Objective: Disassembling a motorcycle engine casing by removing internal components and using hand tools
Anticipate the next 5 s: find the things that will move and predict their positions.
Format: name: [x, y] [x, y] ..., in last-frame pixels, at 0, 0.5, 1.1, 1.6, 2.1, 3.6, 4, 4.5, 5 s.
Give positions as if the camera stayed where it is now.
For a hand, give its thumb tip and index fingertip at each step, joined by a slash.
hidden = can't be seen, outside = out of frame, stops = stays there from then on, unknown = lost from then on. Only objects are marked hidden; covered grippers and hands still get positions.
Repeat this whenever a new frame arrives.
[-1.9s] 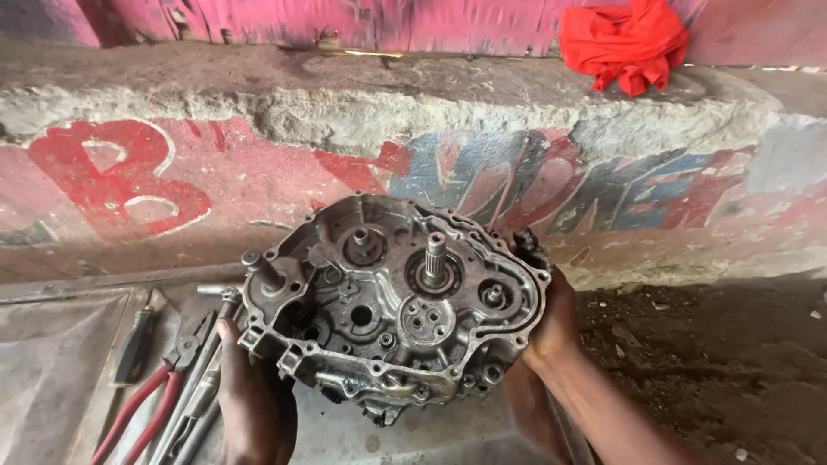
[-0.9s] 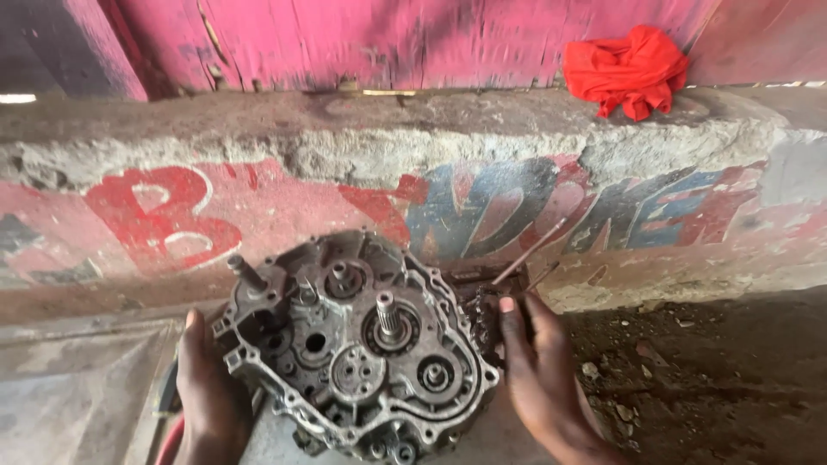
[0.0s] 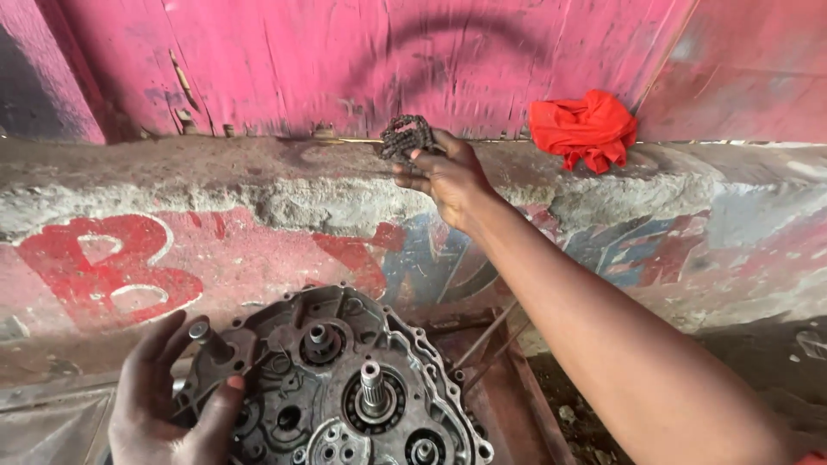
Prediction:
dark timing chain: [406, 137] [391, 166] [390, 175] stops
left hand: [234, 381]/[176, 316] [239, 371]/[206, 325] [240, 375]/[216, 327] [241, 364]/[223, 331] [245, 370]/[224, 336] [274, 362]/[272, 335] stops
right hand: [410, 158]/[422, 127] [407, 199]/[405, 166] [330, 362]/[306, 347] [298, 329]/[272, 325] [298, 346]/[266, 344] [377, 292]/[372, 295] [369, 296]/[364, 302] [380, 317]/[358, 309] [367, 311]/[357, 301]

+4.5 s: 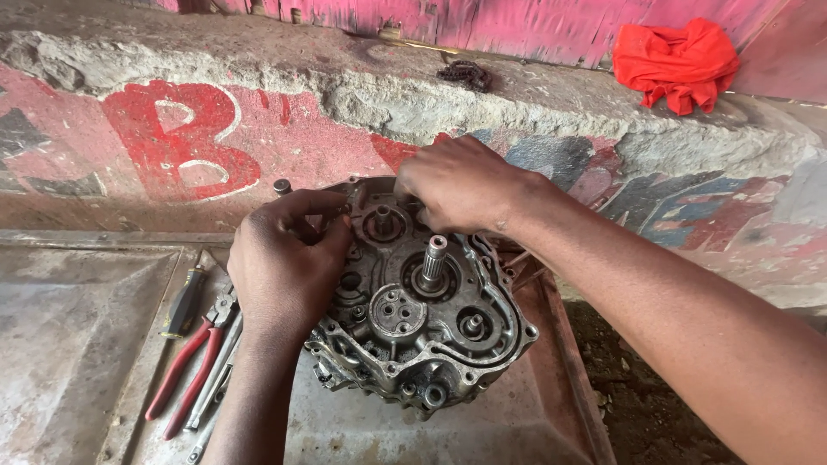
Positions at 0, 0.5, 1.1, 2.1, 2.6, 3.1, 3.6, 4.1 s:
small round metal bushing: hidden [419, 186] [411, 194] [448, 165] hidden hidden hidden hidden
left hand: [342, 225]/[342, 203] [341, 223]/[344, 202] [391, 208]/[385, 184] [361, 201]/[354, 194] [367, 210]/[363, 199] stops
right hand: [436, 212]/[416, 201] [425, 203]/[415, 194] [385, 222]/[374, 220] [419, 192]/[417, 189] [452, 206]/[423, 198] [440, 219]/[428, 208] [443, 211]/[412, 196] [415, 206]/[411, 203]

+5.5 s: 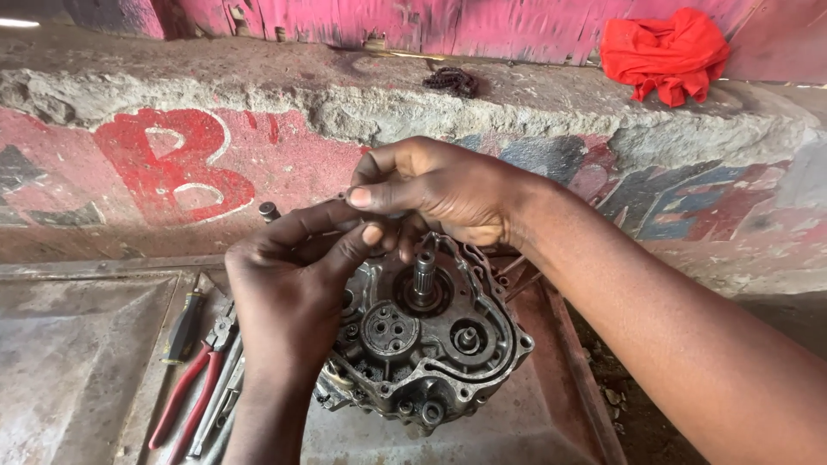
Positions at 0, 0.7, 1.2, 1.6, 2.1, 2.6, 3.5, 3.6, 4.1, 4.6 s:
metal engine crankcase: [398, 316] [398, 316] [398, 316] [398, 316] [398, 316] [398, 316] [398, 316] [398, 316] [395, 305] [395, 299]
small round metal bushing: hidden [450, 173] [503, 160] [490, 198] [646, 213] hidden hidden hidden hidden hidden
left hand: [382, 232]/[364, 206] [407, 241]/[414, 201] [390, 230]/[388, 199] [364, 223]/[371, 201] [357, 222]/[369, 207] [354, 224]/[368, 212] [225, 226]/[238, 201] [204, 240]/[207, 221] [264, 228]/[275, 244] [255, 192]/[297, 220]
right hand: [361, 208]/[362, 212] [457, 175]/[453, 164] [519, 111]/[508, 139] [469, 190]/[469, 180] [651, 215]/[661, 198] [511, 271]/[513, 272] [509, 273]/[501, 268] [545, 295]/[527, 285] [518, 227]/[489, 234] [503, 249]/[490, 234]

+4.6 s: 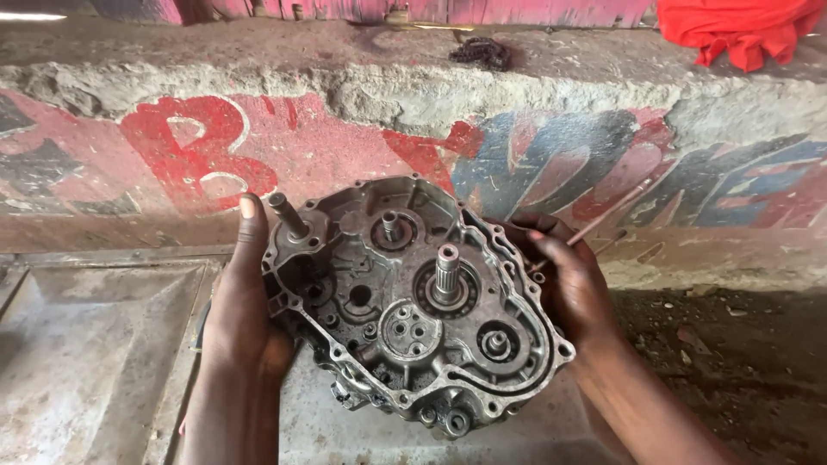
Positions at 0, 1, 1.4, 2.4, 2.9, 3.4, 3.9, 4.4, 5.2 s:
metal engine crankcase: [413, 304] [416, 303] [420, 305] [423, 297] [431, 290] [419, 295] stops
left hand: [264, 183]/[314, 211] [286, 180]/[301, 226] [274, 213]/[291, 234] [277, 232]/[279, 233] [278, 224]/[285, 225] [250, 286]/[265, 271] [289, 365]/[284, 343] [293, 364]/[281, 340] [307, 363]/[294, 352]
right hand: [538, 242]/[524, 224] [537, 265]/[524, 233] [557, 244]/[543, 236] [537, 231]/[527, 244] [534, 221]/[527, 236] [552, 215]/[539, 218] [543, 219]/[533, 222] stops

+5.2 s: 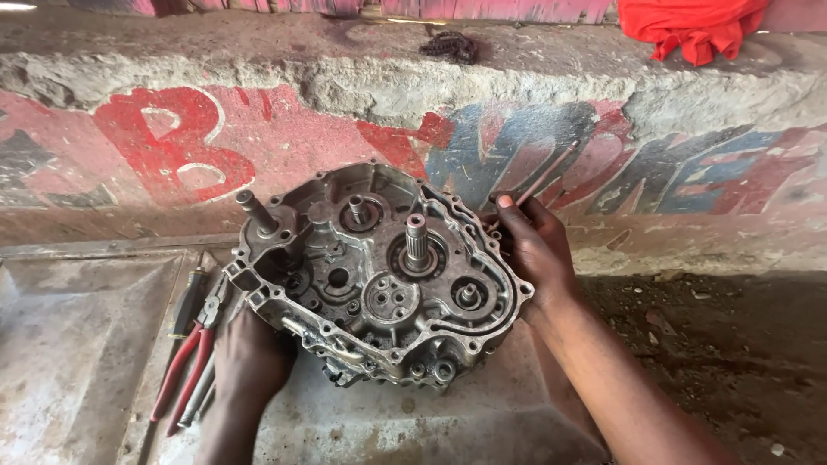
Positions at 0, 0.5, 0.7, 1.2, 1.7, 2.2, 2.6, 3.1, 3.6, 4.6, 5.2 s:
metal engine crankcase: [379, 274] [380, 275] [381, 276] [383, 274] [406, 269] [397, 272] [381, 274] [414, 313] [376, 279] stops
L-shaped socket wrench: [199, 391] [199, 391] [199, 391] [199, 391] [214, 360] [208, 301] [169, 254] hidden [638, 241] [540, 323] [526, 318]
left hand: [283, 345]/[269, 336] [281, 341]/[278, 337] [282, 342]/[275, 329] [282, 340]/[290, 335] [278, 316]/[286, 288] [212, 267]/[229, 263] [143, 219]/[173, 201] [408, 186]/[420, 150] [234, 244]/[251, 255] [229, 235]/[256, 243] [232, 246]/[248, 239]
right hand: [500, 200]/[492, 203] [501, 200]/[493, 207] [501, 203]/[492, 215] [513, 210]/[494, 223] [525, 216]/[509, 232] [520, 214]/[503, 232] [503, 211]/[503, 229] [436, 308]/[448, 343] [616, 229]/[586, 225] [536, 294]/[503, 275] [527, 300]/[501, 270]

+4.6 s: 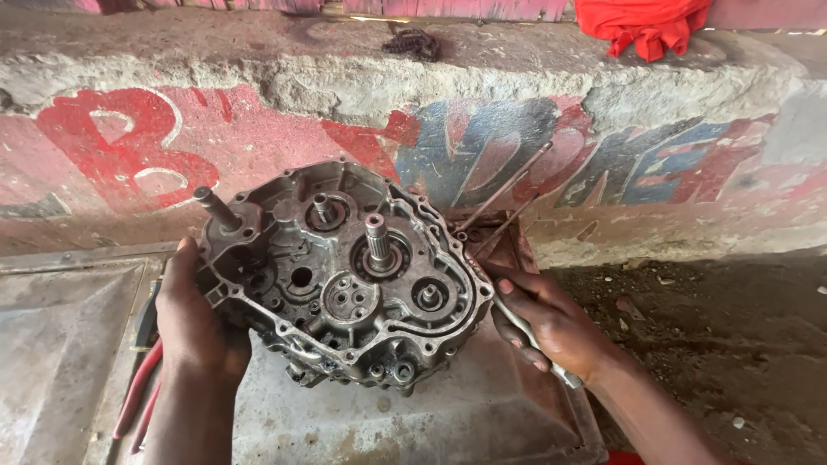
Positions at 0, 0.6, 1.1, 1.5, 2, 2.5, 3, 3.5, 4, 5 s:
L-shaped socket wrench: [501, 307] [493, 305] [490, 303] [489, 290] [488, 305] [488, 281] [488, 315] [489, 320] [488, 313] [479, 247]
left hand: [191, 236]/[220, 244] [194, 246]/[212, 239] [194, 243]/[206, 243] [190, 242]/[207, 240] [194, 243]/[207, 245] [191, 243]/[200, 246] [190, 241]/[201, 241] [181, 228]/[222, 227] [184, 228]/[243, 216] [213, 228]/[226, 237]
right hand: [503, 282]/[472, 266] [495, 289]/[471, 261] [494, 285]/[465, 258] [495, 286]/[464, 254] [488, 286]/[463, 261] [500, 283]/[478, 276] [490, 299]/[459, 277] [491, 305]/[458, 278] [494, 297]/[464, 268] [501, 283]/[484, 246]

